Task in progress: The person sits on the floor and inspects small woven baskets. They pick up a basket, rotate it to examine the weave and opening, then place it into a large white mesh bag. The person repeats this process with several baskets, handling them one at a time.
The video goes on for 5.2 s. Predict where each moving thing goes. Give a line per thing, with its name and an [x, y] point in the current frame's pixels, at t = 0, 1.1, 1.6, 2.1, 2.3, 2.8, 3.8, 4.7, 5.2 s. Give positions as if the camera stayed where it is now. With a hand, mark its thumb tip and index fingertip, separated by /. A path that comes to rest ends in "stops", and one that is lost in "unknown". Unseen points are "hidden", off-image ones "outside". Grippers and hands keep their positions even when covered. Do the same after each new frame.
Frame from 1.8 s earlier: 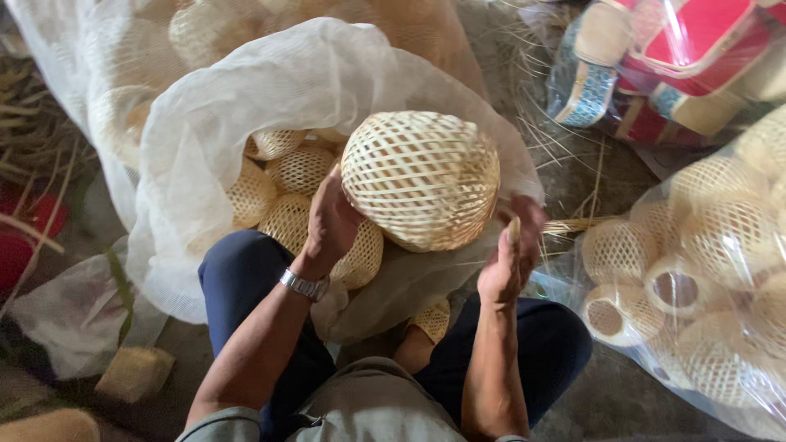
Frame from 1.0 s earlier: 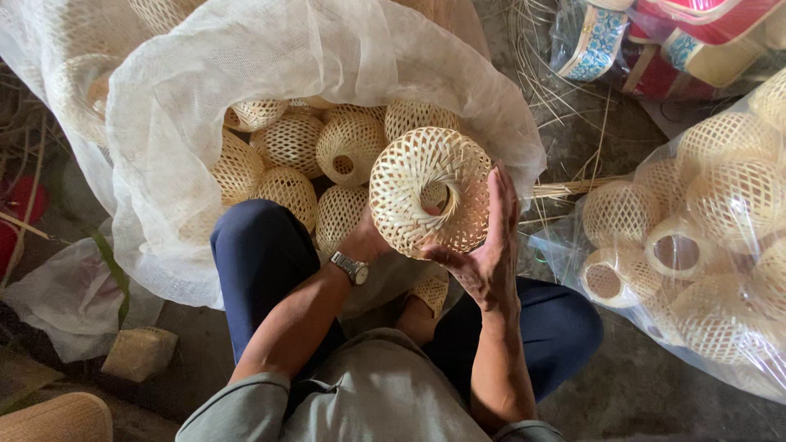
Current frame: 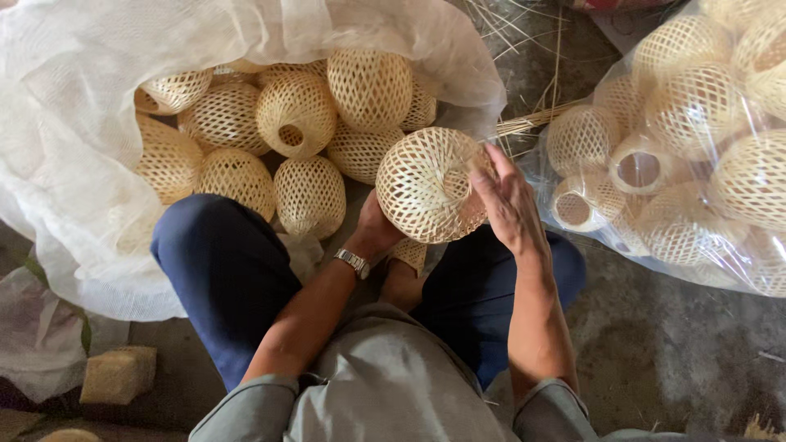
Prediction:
woven bamboo basket: [434, 185] [440, 178] [443, 167] [446, 172] [454, 182] [454, 183] [435, 182] [445, 174] [451, 176]
left hand: [386, 180]/[416, 173] [429, 234]/[386, 126] [375, 179]/[379, 132] [374, 179]/[385, 132] [393, 197]/[394, 134] [374, 168]/[396, 133] [367, 161]/[385, 132] [354, 155]/[383, 126] [399, 178]/[386, 130]
right hand: [477, 171]/[489, 143] [526, 175]/[525, 149] [530, 215]/[516, 164] [541, 207]/[521, 153] [533, 187]/[531, 146] [540, 200]/[530, 146] [506, 187]/[500, 146] [525, 198]/[522, 150] [528, 189]/[524, 145]

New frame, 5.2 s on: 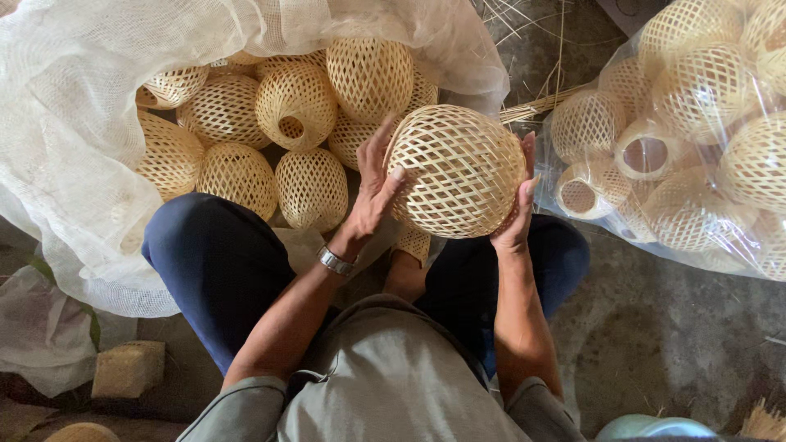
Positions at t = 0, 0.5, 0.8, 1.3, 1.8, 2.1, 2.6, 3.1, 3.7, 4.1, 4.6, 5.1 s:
woven bamboo basket: [454, 171] [459, 164] [457, 162] [457, 164] [454, 161] [448, 154] stops
left hand: [402, 173]/[388, 124] [425, 202]/[393, 128] [419, 199]/[393, 128] [419, 194]/[391, 129] [414, 193]/[385, 126] [415, 192]/[379, 124] [420, 197]/[383, 128] [417, 194]/[379, 126] [419, 194]/[377, 127] [419, 198]/[377, 130] [416, 197]/[381, 130] [411, 192]/[382, 133]
right hand: [533, 183]/[528, 139] [523, 189]/[536, 141] [514, 191]/[535, 140] [508, 194]/[531, 141] [498, 199]/[533, 143] [474, 201]/[524, 140] [474, 200]/[529, 139] [466, 198]/[525, 136] [468, 199]/[520, 136] [463, 197]/[518, 139] stops

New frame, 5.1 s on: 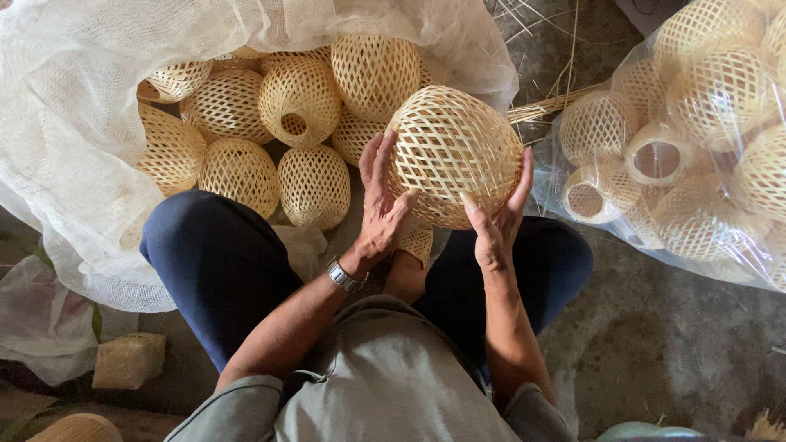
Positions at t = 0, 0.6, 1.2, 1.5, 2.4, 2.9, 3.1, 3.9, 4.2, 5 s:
woven bamboo basket: [454, 157] [462, 162] [439, 161] [431, 159] [421, 172] [426, 182] [429, 184] [436, 188] [444, 196] [450, 200]
left hand: [416, 197]/[388, 135] [395, 173]/[384, 123] [352, 147]/[382, 131] [357, 151]/[386, 133] [355, 149]/[382, 142] [360, 155]/[374, 153] [360, 156]/[372, 146] [370, 156]/[396, 151] [394, 181]/[392, 146] [427, 231]/[422, 205]
right hand: [467, 202]/[530, 148] [522, 185]/[542, 138] [528, 174]/[499, 133] [519, 159]/[489, 136] [480, 177]/[481, 152] [469, 205]/[457, 189] [471, 201]/[457, 185] [482, 200]/[472, 185] [505, 206]/[492, 189] [513, 199]/[495, 182]

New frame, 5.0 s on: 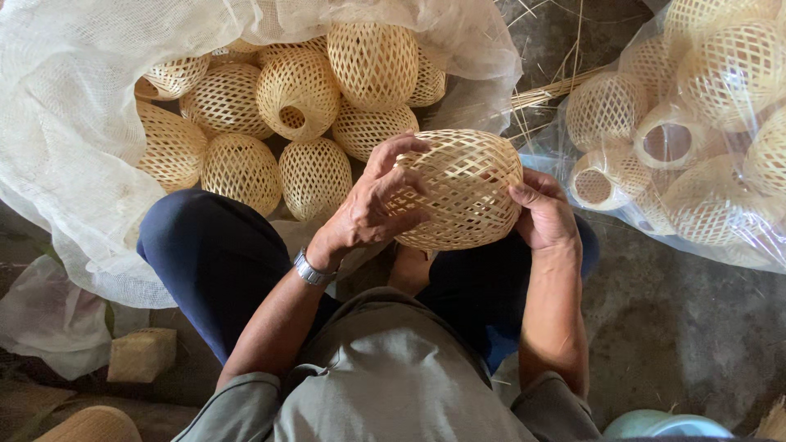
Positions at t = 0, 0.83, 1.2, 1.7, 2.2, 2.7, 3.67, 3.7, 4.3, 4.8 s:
woven bamboo basket: [452, 189] [482, 170] [474, 174] [480, 163] [457, 151] [417, 97] [430, 71] [430, 70] [417, 102] [403, 113]
short wooden cylinder tool: hidden hidden hidden hidden hidden hidden hidden hidden [640, 230] [514, 197]
left hand: [428, 221]/[423, 194] [399, 158]/[421, 138] [414, 178]/[409, 126] [415, 174]/[402, 124] [365, 138]/[414, 126] [334, 126]/[394, 108] [336, 95]/[381, 73] [336, 95]/[378, 73] [318, 114]/[365, 90] [304, 122]/[341, 94]
right hand: [516, 187]/[498, 169] [556, 165]/[530, 149] [533, 166]/[515, 150] [564, 158]/[526, 142] [563, 200]/[553, 157] [501, 273]/[524, 270] [499, 294]/[505, 300] [503, 292]/[503, 297] [677, 200]/[691, 184] [489, 162]/[490, 135]

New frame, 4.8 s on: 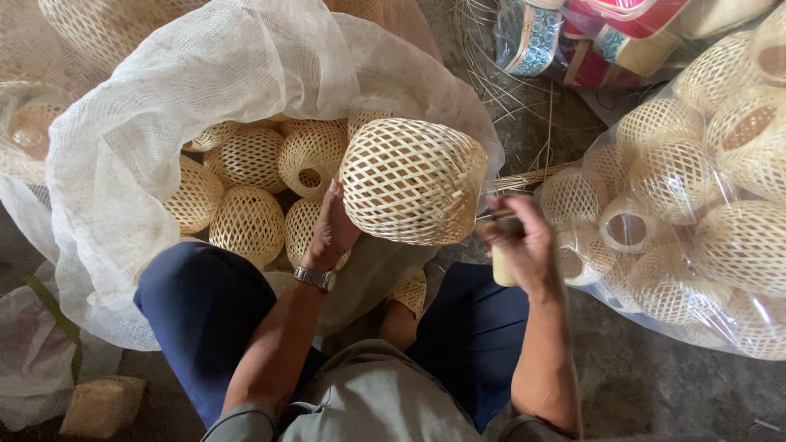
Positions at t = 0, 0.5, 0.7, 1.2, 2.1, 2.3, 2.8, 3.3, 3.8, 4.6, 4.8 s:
woven bamboo basket: [413, 182] [445, 190] [443, 195] [423, 186] [413, 176] [420, 186] [433, 215] [466, 254] [472, 272] [456, 255] [457, 270]
short wooden cylinder tool: [505, 259] [490, 277] [486, 282] [500, 257] [495, 224] [483, 227] [472, 230] [461, 233] [452, 235] [455, 214] [449, 209]
left hand: [332, 184]/[360, 161] [405, 251]/[376, 157] [411, 261]/[381, 164] [420, 260]/[372, 168] [336, 185]/[372, 163] [342, 191]/[370, 168] [357, 212]/[387, 177] [403, 278]/[418, 185] [393, 317]/[432, 179] [421, 264]/[471, 180] [422, 259]/[473, 193]
right hand: [485, 229]/[485, 206] [486, 243]/[481, 228] [483, 252]/[474, 237] [508, 240]/[518, 218] [514, 234]/[531, 219] [484, 236]/[488, 217] [440, 264]/[436, 242] [462, 249]/[469, 224] [467, 255]/[474, 228] [422, 215]/[430, 186] [412, 216]/[420, 187]

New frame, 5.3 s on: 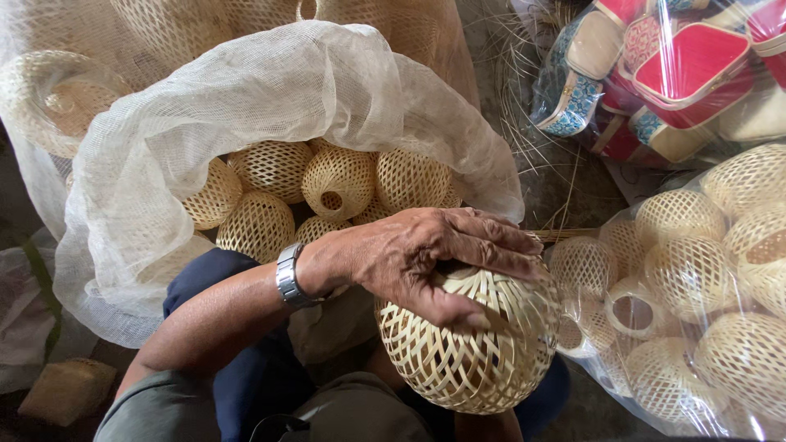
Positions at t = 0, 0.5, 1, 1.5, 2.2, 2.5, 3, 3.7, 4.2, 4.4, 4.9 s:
woven bamboo basket: [469, 319] [470, 300] [472, 314] [459, 301] [438, 248] [445, 256] [470, 214] [441, 231] [427, 224] [432, 219] [427, 204]
short wooden cylinder tool: [467, 244] [455, 227] [454, 226] [445, 210] [423, 168] [460, 231] [530, 244] hidden hidden hidden hidden
left hand: [477, 337]/[521, 279] [452, 290]/[501, 195] [440, 286]/[492, 221] [437, 257]/[477, 213] [419, 206]/[440, 173] [442, 283]/[482, 208] [446, 197]/[438, 136] [424, 163]/[413, 182] [436, 172]/[409, 190] [430, 160]/[413, 182] [426, 157]/[396, 179]
right hand: [424, 257]/[439, 229] [445, 277]/[457, 245] [449, 310]/[462, 274] [440, 289]/[455, 251] [449, 329]/[448, 302] [520, 302]/[541, 269] [528, 241]/[540, 238] [457, 312]/[447, 305] [428, 290]/[436, 277] [430, 296]/[435, 278] [414, 278]/[432, 250]

